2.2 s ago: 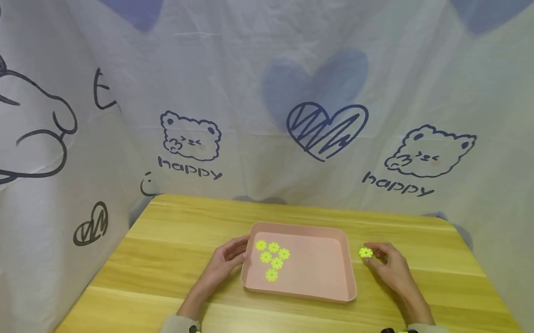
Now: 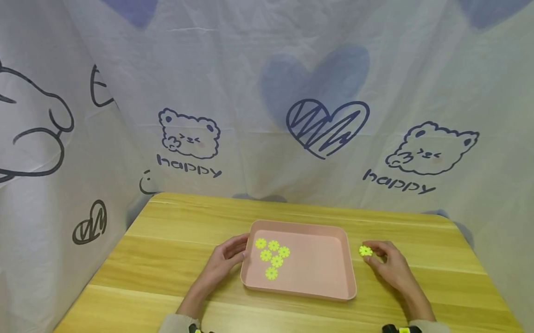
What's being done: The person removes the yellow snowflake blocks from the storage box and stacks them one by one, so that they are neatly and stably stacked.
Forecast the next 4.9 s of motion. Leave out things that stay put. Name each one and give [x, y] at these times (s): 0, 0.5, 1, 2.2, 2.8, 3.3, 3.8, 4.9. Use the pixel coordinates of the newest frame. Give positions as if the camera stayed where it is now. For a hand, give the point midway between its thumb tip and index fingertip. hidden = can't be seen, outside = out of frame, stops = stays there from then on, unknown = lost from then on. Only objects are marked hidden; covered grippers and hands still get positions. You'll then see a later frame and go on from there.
yellow snowflake block: [285, 252] [285, 252] [285, 252] [285, 252] [285, 252] [284, 252] [289, 251] [310, 248]
right hand: [358, 246] [357, 246] [359, 243] [318, 242] [292, 242] [283, 246] [288, 245] [307, 241]

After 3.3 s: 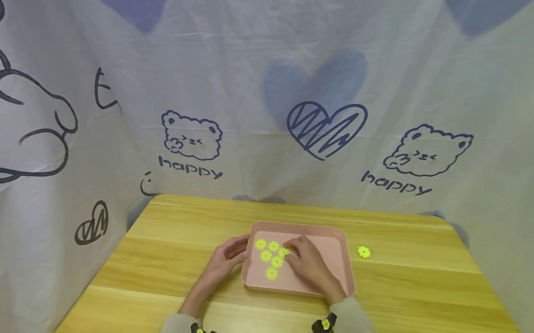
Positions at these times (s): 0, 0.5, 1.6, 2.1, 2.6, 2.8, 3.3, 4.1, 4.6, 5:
yellow snowflake block: [285, 253] [289, 251] [310, 248] [318, 248] [337, 244] [342, 244] [356, 243] [369, 245] [366, 249] [365, 249]
right hand: [283, 247] [289, 245] [307, 241] [312, 245] [330, 241] [336, 241] [349, 240] [361, 241] [358, 244] [356, 245]

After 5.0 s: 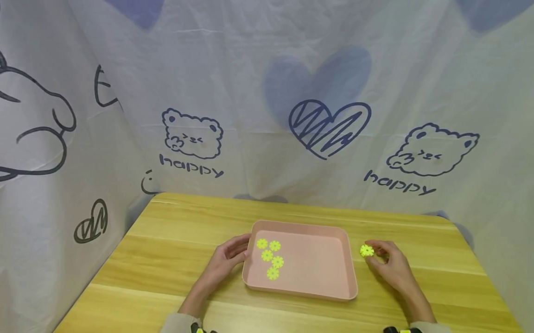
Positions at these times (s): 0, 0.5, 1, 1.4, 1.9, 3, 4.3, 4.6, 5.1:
yellow snowflake block: [278, 262] [278, 262] [278, 262] [278, 262] [278, 262] [278, 262] [282, 259] [288, 255] [302, 252]
right hand: [359, 246] [359, 247] [358, 247] [358, 247] [361, 242] [297, 248] [282, 252] [287, 247] [299, 245]

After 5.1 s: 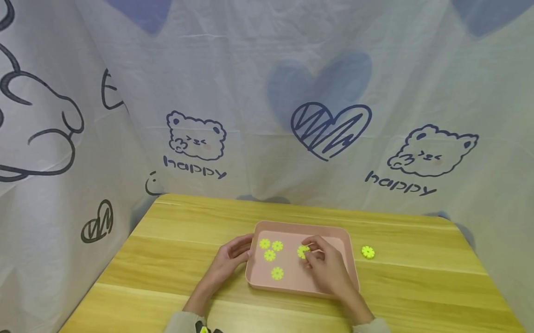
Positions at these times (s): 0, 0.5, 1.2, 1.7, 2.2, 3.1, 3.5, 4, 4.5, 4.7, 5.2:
yellow snowflake block: [304, 252] [314, 252] [336, 246] [352, 243] [367, 242] [375, 246] [371, 248] stops
right hand: [301, 245] [310, 247] [329, 242] [345, 240] [358, 238] [366, 243] [363, 244] stops

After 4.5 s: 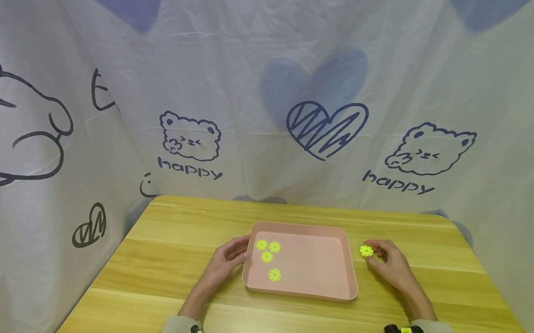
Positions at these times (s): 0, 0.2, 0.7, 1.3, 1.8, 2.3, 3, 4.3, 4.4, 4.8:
yellow snowflake block: [275, 275] [275, 275] [275, 275] [275, 275] [275, 275] [275, 275] [275, 275] [279, 272] [280, 271] [292, 261]
right hand: [359, 246] [358, 246] [358, 246] [358, 247] [359, 245] [350, 237] [306, 256] [276, 266] [278, 263] [288, 254]

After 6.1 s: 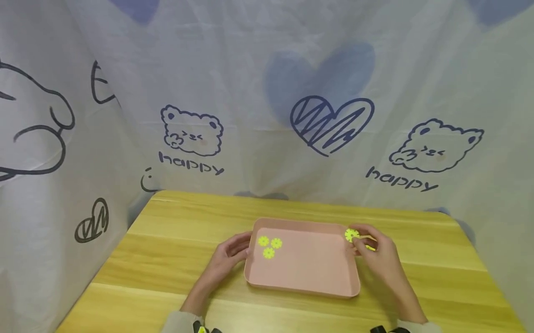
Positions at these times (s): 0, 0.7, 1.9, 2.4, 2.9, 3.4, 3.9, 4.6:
yellow snowflake block: [351, 235] [373, 231] [375, 242] [372, 246] stops
right hand: [345, 229] [363, 227] [366, 237] [364, 242] [362, 242] stops

